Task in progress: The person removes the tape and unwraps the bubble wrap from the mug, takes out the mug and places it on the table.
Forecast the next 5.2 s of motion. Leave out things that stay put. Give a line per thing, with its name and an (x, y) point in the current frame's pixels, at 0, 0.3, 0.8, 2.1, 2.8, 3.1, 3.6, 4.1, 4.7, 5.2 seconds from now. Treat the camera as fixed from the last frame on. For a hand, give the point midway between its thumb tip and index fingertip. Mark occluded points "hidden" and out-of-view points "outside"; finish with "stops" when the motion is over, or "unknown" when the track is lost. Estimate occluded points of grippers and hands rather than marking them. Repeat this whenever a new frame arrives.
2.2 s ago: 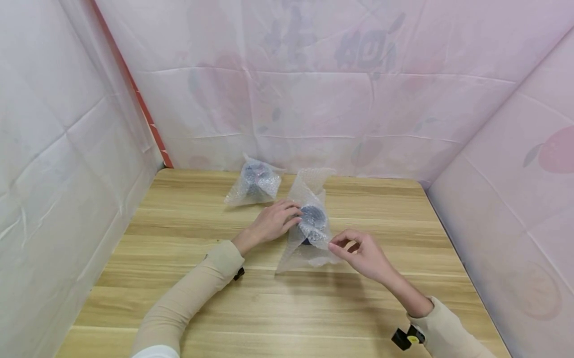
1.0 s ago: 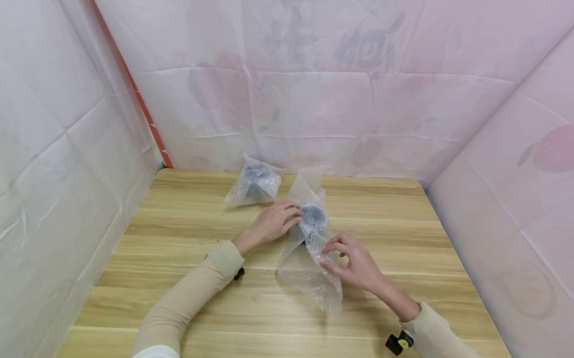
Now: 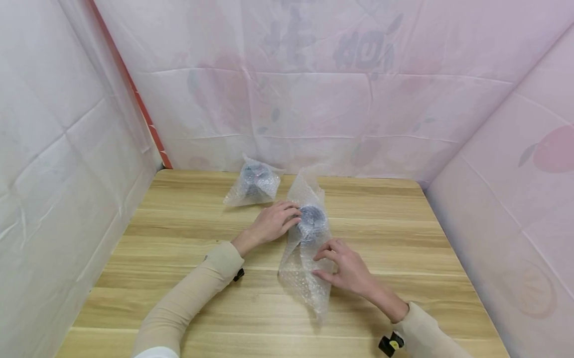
left hand: (310, 220) (310, 220) (310, 220) (310, 220) (310, 219) (311, 219) (321, 224) (327, 225) stops
right hand: (324, 271) (322, 271) (325, 265) (335, 233) (331, 230) stops

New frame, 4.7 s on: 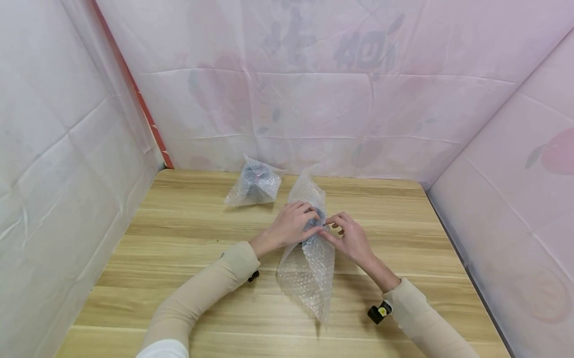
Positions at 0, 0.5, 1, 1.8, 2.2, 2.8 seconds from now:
left hand: (330, 227) (329, 226) (326, 225) (319, 221) (311, 218) (294, 210)

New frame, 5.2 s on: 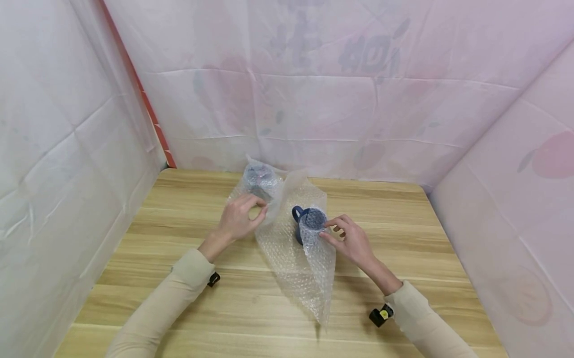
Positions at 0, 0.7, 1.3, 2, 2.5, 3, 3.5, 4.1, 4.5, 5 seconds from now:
left hand: (273, 208) (287, 211) (304, 220) (311, 224) stops
right hand: (332, 234) (332, 234) (332, 234) (333, 234) (332, 234) (330, 234) (322, 234) (313, 238) (315, 239) (321, 236)

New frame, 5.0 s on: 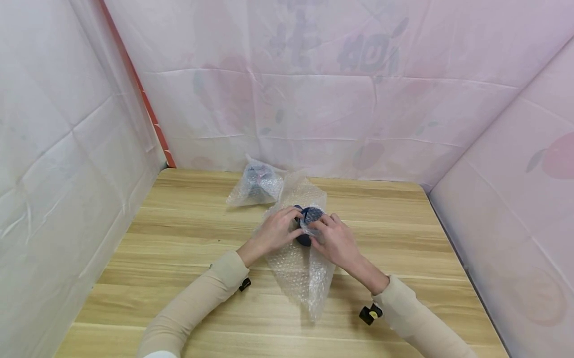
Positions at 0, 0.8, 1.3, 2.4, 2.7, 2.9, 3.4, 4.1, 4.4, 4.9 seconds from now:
bubble wrap sheet: (302, 248) (303, 248) (306, 248) (310, 248) (312, 248) (314, 248) (318, 250) stops
left hand: (313, 226) (319, 222) (322, 223) stops
right hand: (320, 236) (330, 234) (345, 233) (369, 231) (374, 236) (375, 240) (372, 253) (360, 267) (355, 269) (343, 266)

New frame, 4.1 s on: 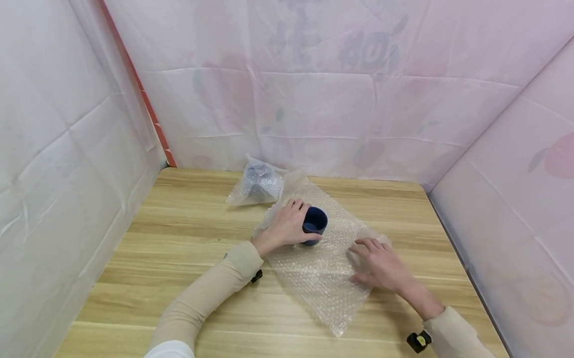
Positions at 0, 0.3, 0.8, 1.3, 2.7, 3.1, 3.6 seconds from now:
dark blue mug: (313, 226) (313, 226) (313, 225) (314, 225) (302, 230) (285, 229) (261, 229)
bubble wrap sheet: (321, 250) (321, 249) (321, 250) (322, 250) (341, 248) (351, 246) (364, 242)
left hand: (325, 223) (325, 223) (326, 224) (325, 224) (314, 228) (296, 228) (272, 227)
right hand: (360, 266) (355, 268) (343, 266) (340, 266) (358, 271) (367, 273) (378, 270)

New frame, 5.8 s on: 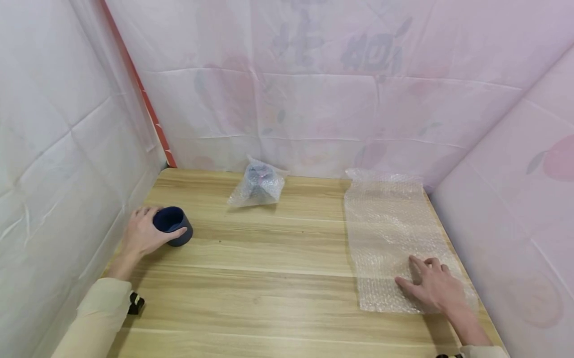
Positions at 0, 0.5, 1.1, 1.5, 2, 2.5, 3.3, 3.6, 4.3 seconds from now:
left hand: (176, 221) (175, 220) (189, 211) (213, 202) (242, 193) (258, 186) (262, 184) stops
right hand: (417, 271) (417, 270) (394, 245) (364, 227) (326, 213) (301, 201) (286, 191) stops

